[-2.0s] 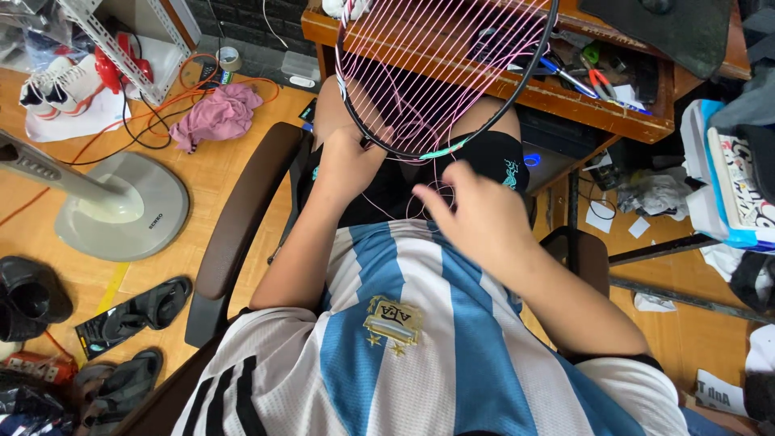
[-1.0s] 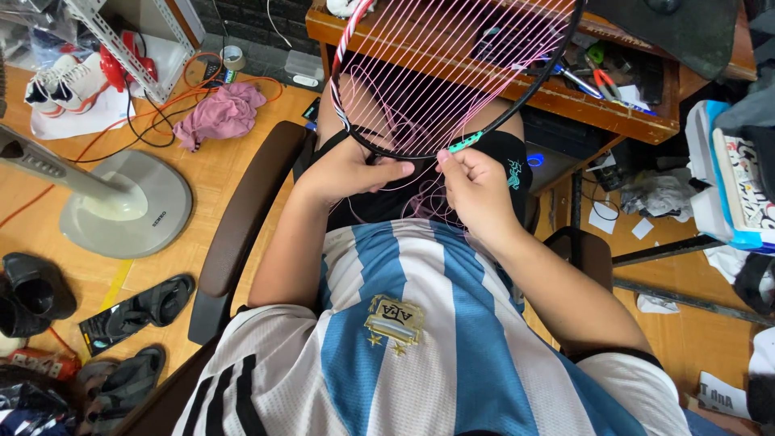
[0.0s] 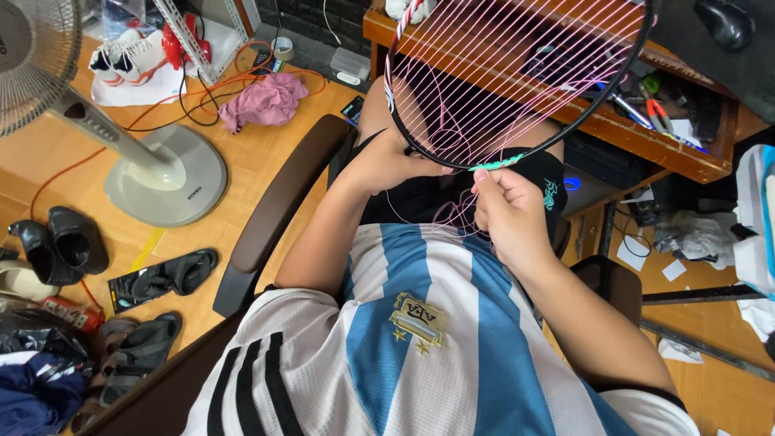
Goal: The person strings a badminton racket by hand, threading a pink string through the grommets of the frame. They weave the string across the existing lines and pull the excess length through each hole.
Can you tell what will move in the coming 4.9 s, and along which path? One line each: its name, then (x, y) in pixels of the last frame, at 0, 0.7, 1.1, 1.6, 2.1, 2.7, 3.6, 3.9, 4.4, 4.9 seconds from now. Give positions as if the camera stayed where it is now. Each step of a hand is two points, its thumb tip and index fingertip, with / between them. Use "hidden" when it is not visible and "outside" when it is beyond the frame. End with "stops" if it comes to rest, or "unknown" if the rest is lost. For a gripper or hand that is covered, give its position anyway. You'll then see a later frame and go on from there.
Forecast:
badminton racket: (515, 70) (516, 65) (509, 68) (510, 66) (494, 59) (420, 52) (425, 73) (432, 69) (425, 69) (397, 62)
pink racket string: (463, 206) (464, 206) (460, 208) (458, 211) (445, 200) (470, 196) (457, 188) (451, 190) (458, 205) (484, 215)
left hand: (446, 172)/(452, 146) (437, 178)/(444, 164) (431, 184)/(437, 174) (434, 177)/(431, 168) (422, 167)/(424, 163) (401, 150)/(390, 145) (397, 184)/(388, 166) (402, 186)/(398, 169) (396, 178)/(387, 175) (398, 158)/(384, 166)
right hand: (481, 173)/(477, 193) (481, 180)/(477, 205) (475, 181)/(472, 205) (471, 185)/(468, 205) (442, 205)/(443, 221) (399, 285)/(410, 283) (438, 192)/(436, 183) (434, 199)/(441, 207) (422, 271)/(427, 270) (420, 336)/(435, 328)

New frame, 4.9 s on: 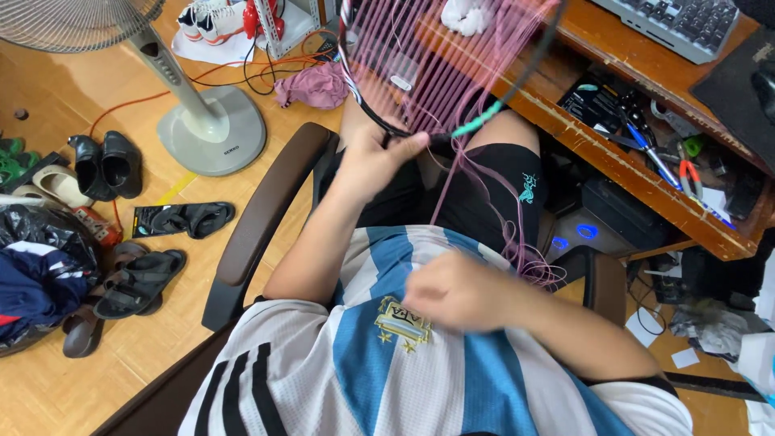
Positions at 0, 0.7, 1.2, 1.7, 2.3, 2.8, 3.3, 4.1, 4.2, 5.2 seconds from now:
badminton racket: (448, 51) (466, 64) (439, 57) (449, 62) (480, 71) (507, 89) (511, 93) (455, 65) (472, 71) (445, 68)
pink racket string: (496, 206) (490, 183) (499, 207) (470, 193) (477, 206) (495, 210) (502, 252) (480, 196) (478, 201) (501, 201)
left hand: (428, 142)/(413, 148) (433, 150)/(428, 157) (419, 136)/(413, 140) (427, 137)/(419, 147) (435, 157)/(429, 163) (431, 189)/(417, 197) (426, 209)/(409, 218) (426, 163)/(415, 180) (428, 168)/(421, 182) (420, 159)/(407, 174)
right hand: (408, 306)/(425, 304) (481, 177)/(492, 165) (420, 251)/(414, 251) (459, 187)/(473, 179) (463, 190)/(465, 191) (441, 243)/(472, 238) (498, 241)/(510, 230) (478, 187)/(488, 173) (480, 179)/(494, 166) (439, 299)/(441, 289)

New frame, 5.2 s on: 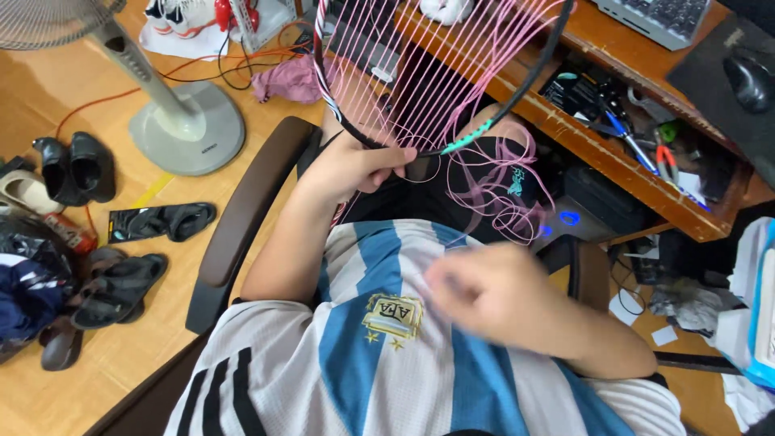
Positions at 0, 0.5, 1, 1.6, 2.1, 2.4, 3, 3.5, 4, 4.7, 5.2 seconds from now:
badminton racket: (436, 61) (468, 69) (422, 57) (456, 68) (459, 68) (470, 70) (441, 55) (465, 59) (453, 55) (482, 60) (464, 54)
pink racket string: (494, 194) (531, 178) (487, 189) (529, 174) (532, 168) (521, 183) (499, 185) (524, 155) (511, 186) (527, 157) (513, 156)
left hand: (411, 153)/(399, 168) (421, 165)/(409, 180) (411, 141)/(392, 133) (422, 159)/(408, 174) (425, 162)/(410, 175) (429, 164)/(416, 173) (424, 137)/(412, 143) (430, 146)/(414, 158) (429, 133)/(417, 139) (442, 146)/(427, 158) (438, 133)/(425, 142)
right hand: (433, 292)/(436, 282) (469, 179)/(472, 174) (417, 310)/(424, 310) (467, 186)/(479, 178) (477, 177)/(482, 179) (451, 225)/(451, 229) (401, 304)/(403, 303) (472, 161)/(483, 149) (423, 242)/(419, 244) (483, 159)/(497, 148) (470, 174)/(470, 175)

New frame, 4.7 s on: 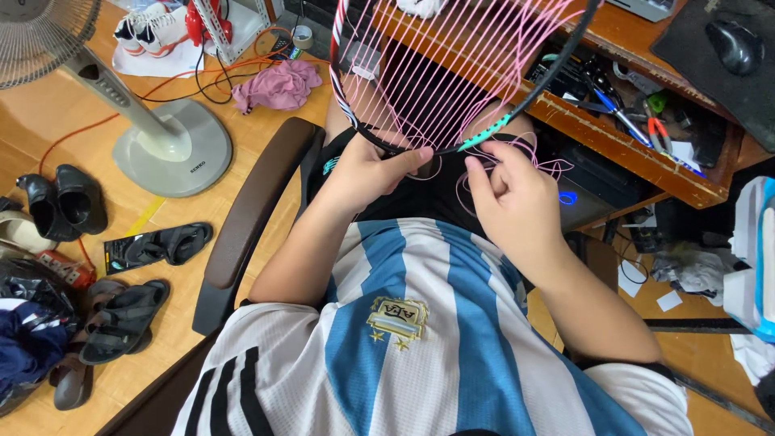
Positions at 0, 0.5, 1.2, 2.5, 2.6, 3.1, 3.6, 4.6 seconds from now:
badminton racket: (458, 61) (438, 55) (423, 50) (429, 50) (416, 47) (422, 49) (465, 58) (458, 59)
pink racket string: (515, 157) (500, 156) (483, 170) (504, 173) (500, 181) (478, 158) (478, 185) (497, 163)
left hand: (426, 153)/(413, 167) (421, 140)/(409, 150) (414, 127)/(406, 131) (415, 129)/(412, 123) (412, 123)/(404, 122) (412, 129)/(403, 139) (433, 149)/(424, 162) (426, 144)/(416, 158)
right hand: (470, 164)/(482, 151) (459, 179)/(458, 180) (419, 324)/(424, 326) (424, 255)/(421, 255) (419, 306)/(414, 305) (450, 188)/(463, 175) (478, 151)/(481, 150) (449, 216)/(455, 214)

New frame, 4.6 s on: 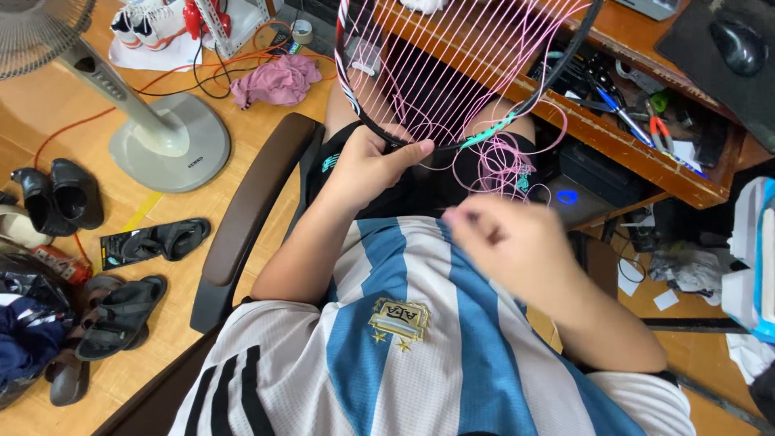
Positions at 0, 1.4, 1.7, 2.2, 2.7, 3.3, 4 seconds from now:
badminton racket: (460, 61) (473, 64) (448, 59) (441, 54) (458, 58) (476, 62) (435, 53)
left hand: (427, 146)/(417, 160) (434, 153)/(420, 170) (426, 141)/(423, 149) (423, 134)/(411, 151) (426, 140)/(423, 151) (431, 150)/(427, 160) (420, 131)/(411, 145)
right hand: (450, 221)/(455, 218) (485, 164)/(491, 160) (470, 187)/(475, 180) (406, 271)/(399, 273) (386, 286)/(399, 275) (483, 155)/(487, 150) (418, 266)/(416, 260)

